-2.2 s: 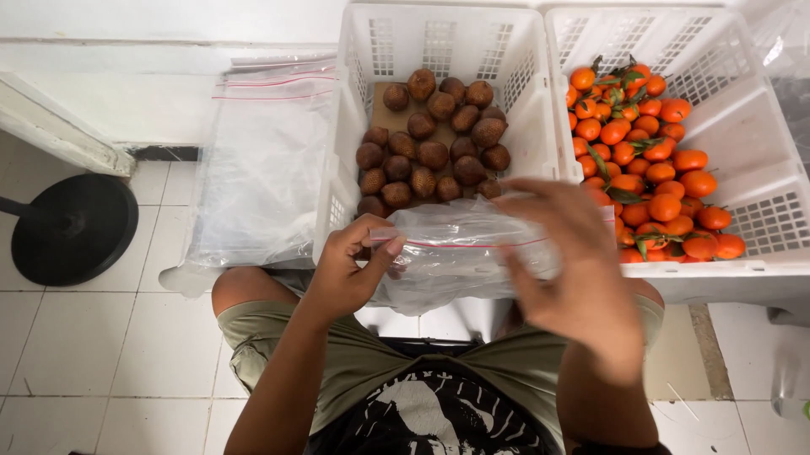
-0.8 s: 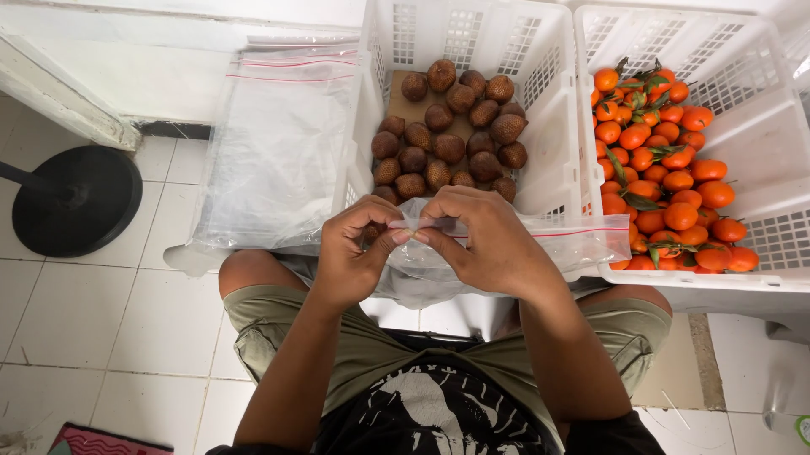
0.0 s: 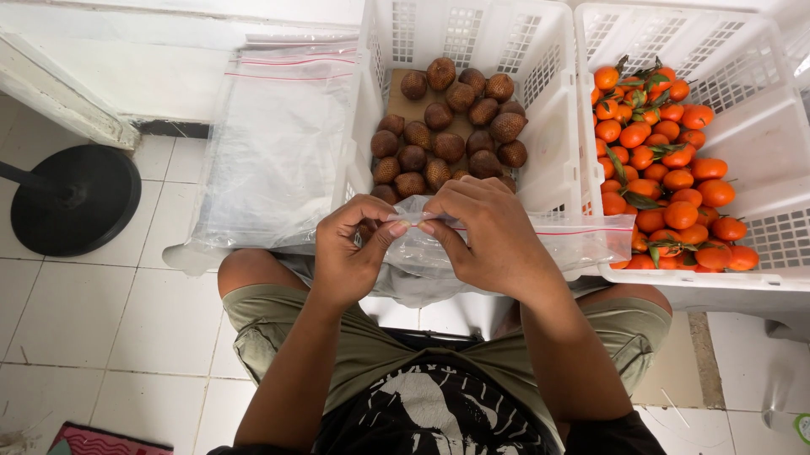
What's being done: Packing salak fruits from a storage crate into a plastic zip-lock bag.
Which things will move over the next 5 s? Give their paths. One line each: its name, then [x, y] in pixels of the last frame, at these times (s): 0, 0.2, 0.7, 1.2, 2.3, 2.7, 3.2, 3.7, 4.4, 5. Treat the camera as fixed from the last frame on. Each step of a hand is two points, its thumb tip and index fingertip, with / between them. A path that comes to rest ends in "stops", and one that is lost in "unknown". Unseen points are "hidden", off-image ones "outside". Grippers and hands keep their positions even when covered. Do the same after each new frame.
clear zip-lock bag of salak fruits: [471, 238] [470, 238] [471, 238] [471, 238] [472, 236] [462, 234] [457, 232] [453, 229] stops
left hand: [405, 222]/[397, 225] [413, 223]/[409, 219] [408, 218]/[405, 223] [415, 217]/[411, 224] [417, 218]/[409, 222] [402, 211]/[400, 205] [401, 216]/[405, 217] [411, 216]/[414, 216] [410, 210]/[410, 217] [428, 212]/[427, 219]
right hand: [428, 223]/[427, 223] [427, 217]/[424, 221] [425, 225]/[425, 226] [426, 220]/[426, 225] [433, 216]/[433, 219] [435, 220]/[435, 219] [432, 220]/[431, 218] [435, 217]/[438, 216] [450, 219]/[445, 217] [471, 214]/[471, 216]

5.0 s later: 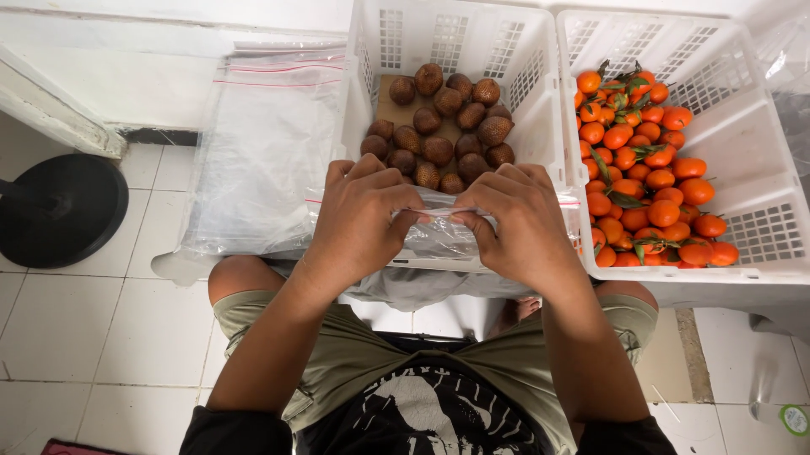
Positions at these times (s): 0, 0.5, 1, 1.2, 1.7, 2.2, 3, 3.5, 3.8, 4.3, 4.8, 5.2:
clear zip-lock bag of salak fruits: [440, 224] [440, 225] [439, 227] [440, 225] [438, 225] [437, 222] [430, 222] [424, 222] [424, 221] [423, 224] [423, 225] [429, 225]
left hand: [416, 213]/[415, 219] [419, 214]/[418, 212] [432, 218]/[430, 216] [438, 221]/[437, 216] [435, 219]/[437, 215] [435, 211]/[441, 210] [450, 217]/[454, 213] [455, 218]/[459, 216] [460, 224]/[467, 219] [465, 233]/[469, 229] [457, 227]/[458, 225] [440, 222]/[443, 221]
right hand: [458, 213]/[458, 215] [464, 215]/[465, 212] [458, 217]/[459, 214] [476, 215]/[476, 213] [475, 216]/[477, 215] [491, 208]/[491, 209] [490, 218]/[491, 219] [494, 225]/[498, 222] [498, 212]/[503, 214] [493, 222]/[496, 227] [489, 226]/[485, 223] [500, 213]/[501, 220]

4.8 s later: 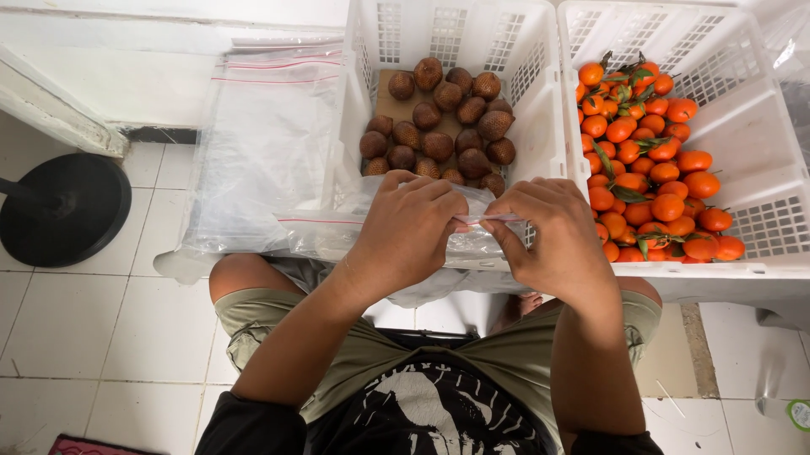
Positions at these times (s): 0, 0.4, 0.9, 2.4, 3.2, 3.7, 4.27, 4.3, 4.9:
clear zip-lock bag of salak fruits: [423, 221] [429, 222] [428, 218] [436, 227] [444, 229] [452, 226] [447, 214] [447, 213] [460, 187]
left hand: [457, 223]/[458, 221] [440, 218]/[443, 218] [431, 208]/[436, 205] [441, 222]/[446, 217] [443, 218]/[451, 211] [437, 212]/[437, 211] [377, 190]/[357, 194] [377, 187]/[353, 193] [388, 181]/[389, 178]
right hand: [489, 221]/[485, 218] [501, 209]/[501, 216] [515, 211]/[515, 208] [491, 224]/[490, 220] [474, 224]/[473, 224] [478, 217]/[472, 216] [514, 216]/[535, 201] [517, 212]/[543, 204] [595, 148]/[611, 161]

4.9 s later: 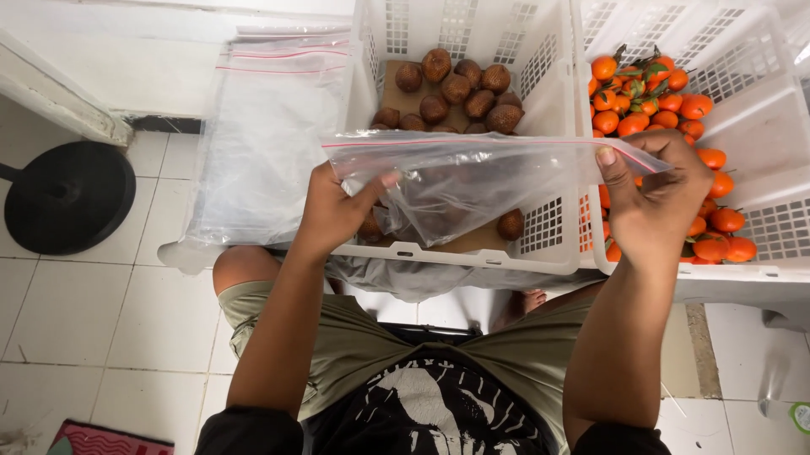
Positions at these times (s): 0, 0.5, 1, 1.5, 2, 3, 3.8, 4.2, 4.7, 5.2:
clear zip-lock bag of salak fruits: [468, 181] [459, 173] [465, 132] [459, 121] [463, 106] [458, 135] [457, 137] [463, 147] [460, 158] [465, 149]
left hand: [394, 174]/[395, 170] [381, 147]/[364, 116] [375, 128]/[381, 137] [363, 118]/[378, 130] [382, 100]/[363, 86] [367, 116]/[375, 123] [356, 114]/[361, 132] [383, 121]/[383, 141] [351, 110]/[369, 136] [381, 127]/[374, 116]
right hand: [608, 143]/[624, 157] [547, 161]/[549, 164] [567, 141]/[576, 151] [523, 179]/[527, 176] [541, 130]/[546, 145] [523, 164]/[538, 133] [568, 140]/[566, 129] [577, 139]/[557, 138] [579, 139]/[555, 148] [587, 141]/[568, 141]

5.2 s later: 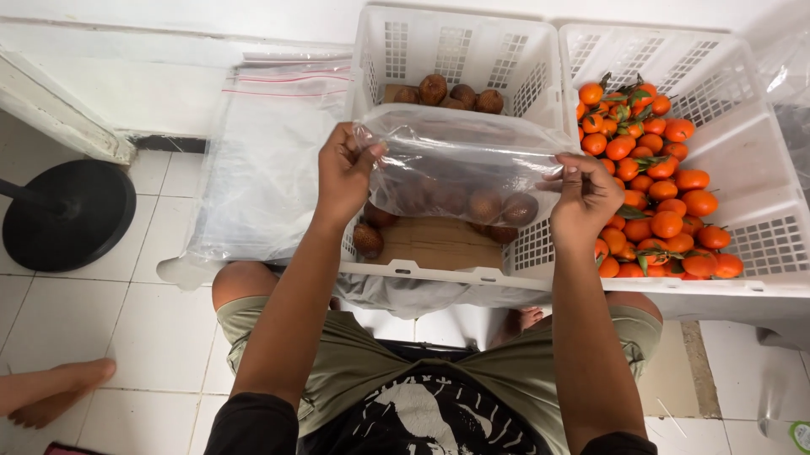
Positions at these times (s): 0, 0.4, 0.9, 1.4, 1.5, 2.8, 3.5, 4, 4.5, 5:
clear zip-lock bag of salak fruits: [459, 167] [461, 171] [463, 169] [451, 169] [450, 172] [450, 190] [464, 169] [461, 164] [480, 140] outside
left hand: [380, 145]/[373, 135] [365, 134]/[361, 141] [370, 141]/[388, 137] [362, 147]/[378, 142] [361, 153]/[375, 144] [358, 198]/[370, 170] [392, 171]/[373, 124] [352, 156]/[359, 151] [371, 113]/[389, 115] outside
right hand: [575, 160]/[557, 159] [572, 160]/[553, 156] [572, 158]/[565, 141] [552, 164]/[538, 159] [552, 164]/[534, 161] [537, 214]/[539, 179] [581, 164]/[580, 130] [576, 167]/[585, 163] [616, 140]/[602, 149] outside

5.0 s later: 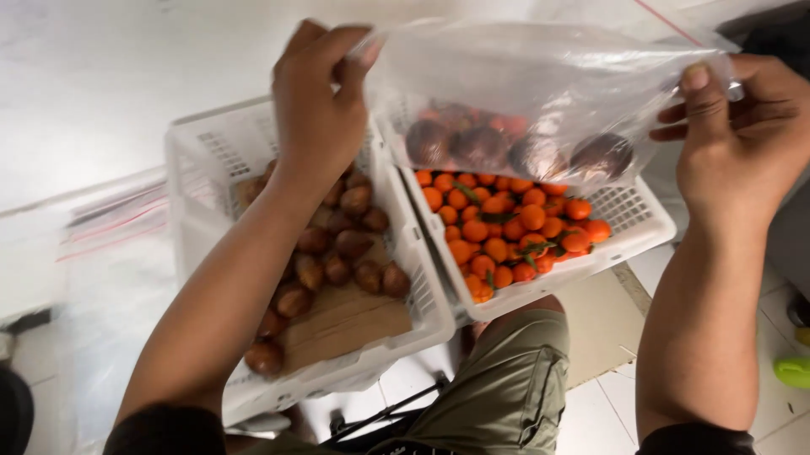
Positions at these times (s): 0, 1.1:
clear zip-lock bag of salak fruits: [532, 104] [561, 104]
left hand: [367, 44]/[380, 34] [533, 71]/[523, 65]
right hand: [694, 63]/[698, 78] [567, 143]/[588, 134]

